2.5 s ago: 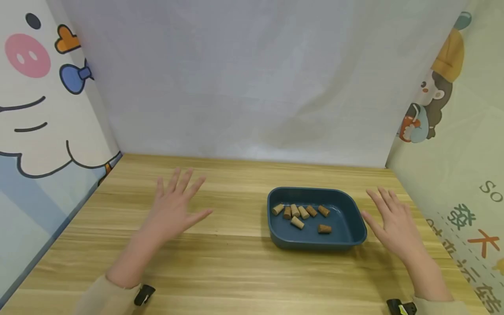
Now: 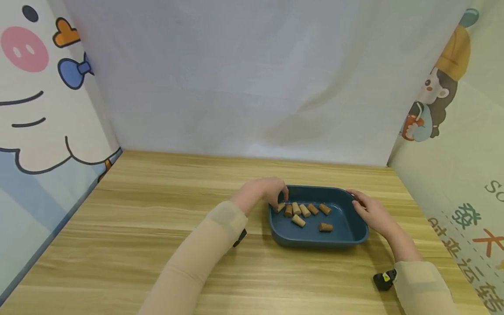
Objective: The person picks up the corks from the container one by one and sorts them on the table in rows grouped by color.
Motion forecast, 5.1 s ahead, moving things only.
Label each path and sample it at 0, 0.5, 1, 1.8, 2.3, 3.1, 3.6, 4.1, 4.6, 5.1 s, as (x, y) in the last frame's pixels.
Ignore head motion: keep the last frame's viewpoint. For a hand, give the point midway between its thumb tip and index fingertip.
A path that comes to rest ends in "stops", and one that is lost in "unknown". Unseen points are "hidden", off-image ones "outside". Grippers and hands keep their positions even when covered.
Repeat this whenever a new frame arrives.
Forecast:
light tan cork: (281, 207) (281, 206) (283, 202) (277, 193) (264, 187) (241, 180) (240, 180) (239, 184) (240, 186) (240, 188)
left hand: (278, 203) (277, 203) (279, 201) (274, 192) (261, 186) (239, 180) (239, 180) (237, 182) (238, 185) (239, 186)

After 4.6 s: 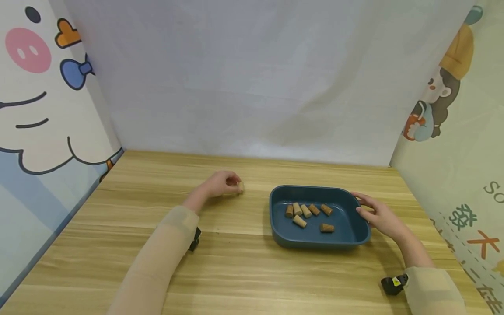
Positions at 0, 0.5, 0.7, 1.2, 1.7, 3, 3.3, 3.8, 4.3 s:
left hand: (239, 185) (240, 185) (240, 185) (241, 182) (249, 180) (291, 206) (296, 210) (296, 220) (296, 220)

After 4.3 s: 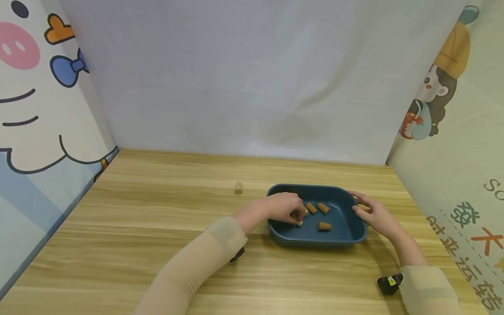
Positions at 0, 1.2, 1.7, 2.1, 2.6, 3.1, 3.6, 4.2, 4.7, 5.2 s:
light tan cork: (298, 220) (293, 205) (280, 192) (266, 185) (242, 179) (226, 177) (225, 178) (226, 184) stops
left hand: (293, 220) (292, 204) (280, 193) (267, 187) (243, 181) (228, 179) (226, 179) stops

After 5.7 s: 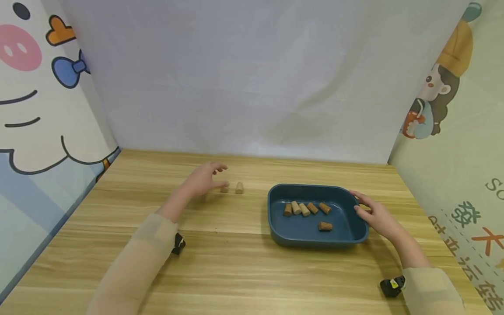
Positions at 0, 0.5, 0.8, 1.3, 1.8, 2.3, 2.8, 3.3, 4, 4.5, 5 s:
left hand: (227, 175) (236, 167) (248, 168) (268, 176) (286, 186) (295, 195) (297, 200) (295, 202) (293, 208) (294, 207) (291, 201)

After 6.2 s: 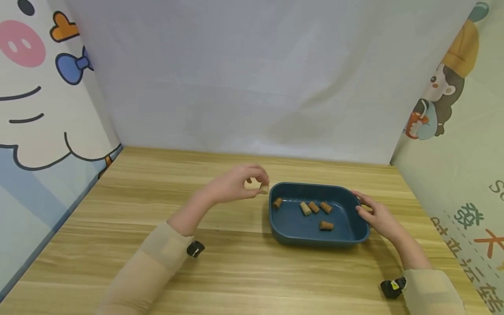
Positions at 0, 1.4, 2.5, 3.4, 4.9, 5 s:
light tan cork: (264, 188) (212, 176) (214, 183) stops
left hand: (261, 188) (213, 175) (215, 180) (217, 176) (263, 178) (267, 179)

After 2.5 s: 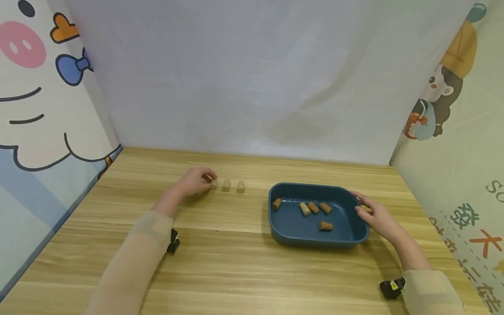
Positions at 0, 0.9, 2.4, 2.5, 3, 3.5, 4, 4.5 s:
left hand: (215, 181) (217, 176) (262, 178) (266, 179) (285, 186) (299, 192) (304, 197) (304, 202)

